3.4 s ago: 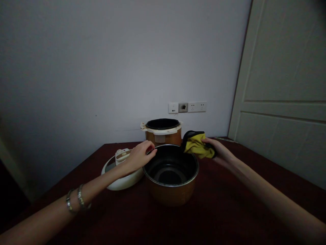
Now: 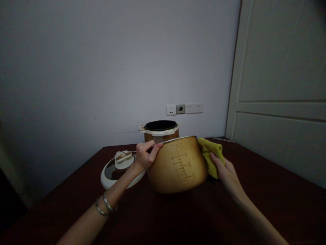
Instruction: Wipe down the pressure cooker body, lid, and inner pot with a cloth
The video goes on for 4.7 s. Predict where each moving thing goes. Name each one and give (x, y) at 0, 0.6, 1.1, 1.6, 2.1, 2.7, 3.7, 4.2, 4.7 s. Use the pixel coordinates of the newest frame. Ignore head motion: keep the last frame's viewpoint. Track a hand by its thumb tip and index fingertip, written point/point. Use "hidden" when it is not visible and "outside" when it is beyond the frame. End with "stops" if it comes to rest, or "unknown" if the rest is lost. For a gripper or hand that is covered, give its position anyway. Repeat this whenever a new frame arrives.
golden inner pot: (177, 165) (174, 163) (171, 165) (176, 162) (174, 157) (170, 151) (173, 153) (176, 156) (178, 160)
yellow cloth with black edging: (212, 155) (198, 142) (189, 150) (178, 158) (182, 156) (185, 144) (206, 140) (212, 139) hidden
left hand: (161, 144)/(153, 155) (150, 140)/(145, 156) (151, 143)/(147, 158) (156, 141)/(153, 156) (161, 132)/(154, 146) (166, 130)/(155, 141) (156, 129)/(147, 140) (148, 130)/(141, 141) (143, 130)/(138, 141)
right hand: (208, 153)/(200, 149) (196, 148)/(195, 135) (185, 162)/(185, 142) (178, 173)/(169, 155) (176, 171)/(174, 151) (183, 156)/(183, 140) (201, 138)/(197, 139) (212, 132)/(201, 128) unknown

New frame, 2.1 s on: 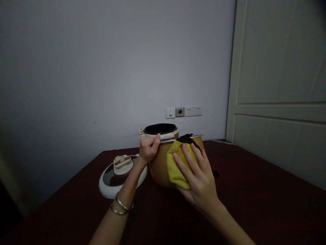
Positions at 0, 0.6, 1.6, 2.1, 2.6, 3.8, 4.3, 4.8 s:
golden inner pot: (173, 162) (169, 156) (171, 158) (176, 161) (177, 165) (177, 166) (174, 161) (174, 159)
yellow cloth with black edging: (181, 161) (184, 149) (206, 143) (211, 143) hidden (202, 156) (195, 137) (202, 141)
left hand: (160, 136)/(152, 150) (164, 135)/(153, 145) (154, 133)/(145, 145) (146, 134)/(140, 146) (141, 134)/(136, 146) (161, 130)/(151, 149) (154, 128)/(146, 148) (155, 129)/(147, 149)
right hand: (175, 177)/(173, 155) (182, 160)/(181, 144) (200, 141)/(197, 143) (211, 135)/(200, 131) unknown

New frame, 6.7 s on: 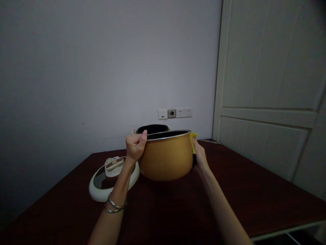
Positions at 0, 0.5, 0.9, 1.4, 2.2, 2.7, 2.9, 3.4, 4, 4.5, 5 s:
golden inner pot: (166, 156) (165, 159) (167, 161) (173, 161) (163, 156) (165, 157) stops
yellow cloth with black edging: (194, 146) (198, 150) (203, 154) (199, 168) (176, 157) (188, 149) (195, 147) (199, 145) (194, 142) (182, 146) (200, 145)
left hand: (147, 132)/(138, 148) (136, 131)/(130, 146) (135, 132)/(131, 145) (143, 134)/(147, 147) (144, 130)/(139, 147) (143, 131)/(136, 149) (142, 131)/(133, 150) (139, 131)/(134, 150) (135, 130)/(132, 148) (140, 132)/(134, 152) (130, 131)/(126, 149)
right hand: (191, 139)/(188, 141) (207, 136)/(191, 131) (200, 127)/(193, 136) (192, 132)/(197, 145) (166, 146)/(171, 148) (186, 150)/(185, 137) (195, 144)/(193, 136) (199, 144)/(196, 135) (189, 160)/(187, 141) (177, 167)/(168, 152) (201, 146)/(198, 137)

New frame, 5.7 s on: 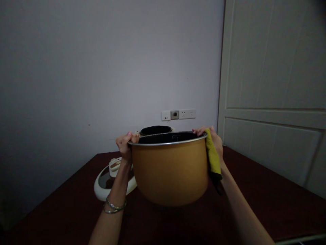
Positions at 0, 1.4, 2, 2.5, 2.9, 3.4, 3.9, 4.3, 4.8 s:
golden inner pot: (170, 168) (171, 162) (167, 159) (167, 162) (169, 161) (168, 162) (169, 162) (169, 165) (166, 168)
yellow cloth with black edging: (213, 157) (173, 173) (184, 158) (200, 155) (202, 151) (202, 150) (204, 153) (207, 156) (205, 165)
left hand: (130, 131)/(130, 149) (155, 135)/(150, 154) (148, 135)/(140, 154) (143, 135)/(137, 152) (137, 133)/(133, 150) (135, 132)/(131, 149) (134, 133)/(131, 150) (131, 134)/(130, 151) (129, 132)/(138, 144)
right hand: (211, 128)/(199, 136) (175, 149)/(179, 150) (183, 164)/(181, 145) (196, 144)/(189, 141) (203, 149)/(200, 136) (204, 149)/(204, 137) (204, 143)/(202, 132) (210, 132)/(198, 131) (209, 136)/(201, 143)

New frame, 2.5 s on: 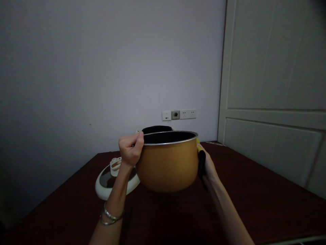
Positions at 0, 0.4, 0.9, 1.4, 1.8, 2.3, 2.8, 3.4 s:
yellow cloth with black edging: (200, 154) (202, 151) (202, 150) (204, 153) (207, 156) (205, 165) (196, 182) (185, 172)
left hand: (144, 134)/(138, 151) (137, 132)/(134, 149) (136, 132)/(132, 149) (135, 133)/(132, 150) (133, 133)/(131, 150) (130, 131)/(139, 143) (155, 146)/(162, 149) (153, 140)/(148, 160)
right hand: (196, 144)/(189, 141) (203, 148)/(200, 136) (204, 149)/(204, 137) (204, 143)/(202, 132) (209, 132)/(198, 131) (208, 136)/(201, 143) (190, 147)/(193, 151) (185, 145)/(192, 156)

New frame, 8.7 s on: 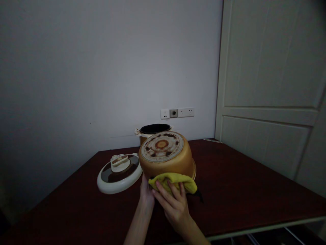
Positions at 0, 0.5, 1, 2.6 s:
yellow cloth with black edging: (173, 181) (192, 163) hidden (165, 157)
right hand: (165, 198)/(153, 192) (184, 179)/(185, 170) unknown

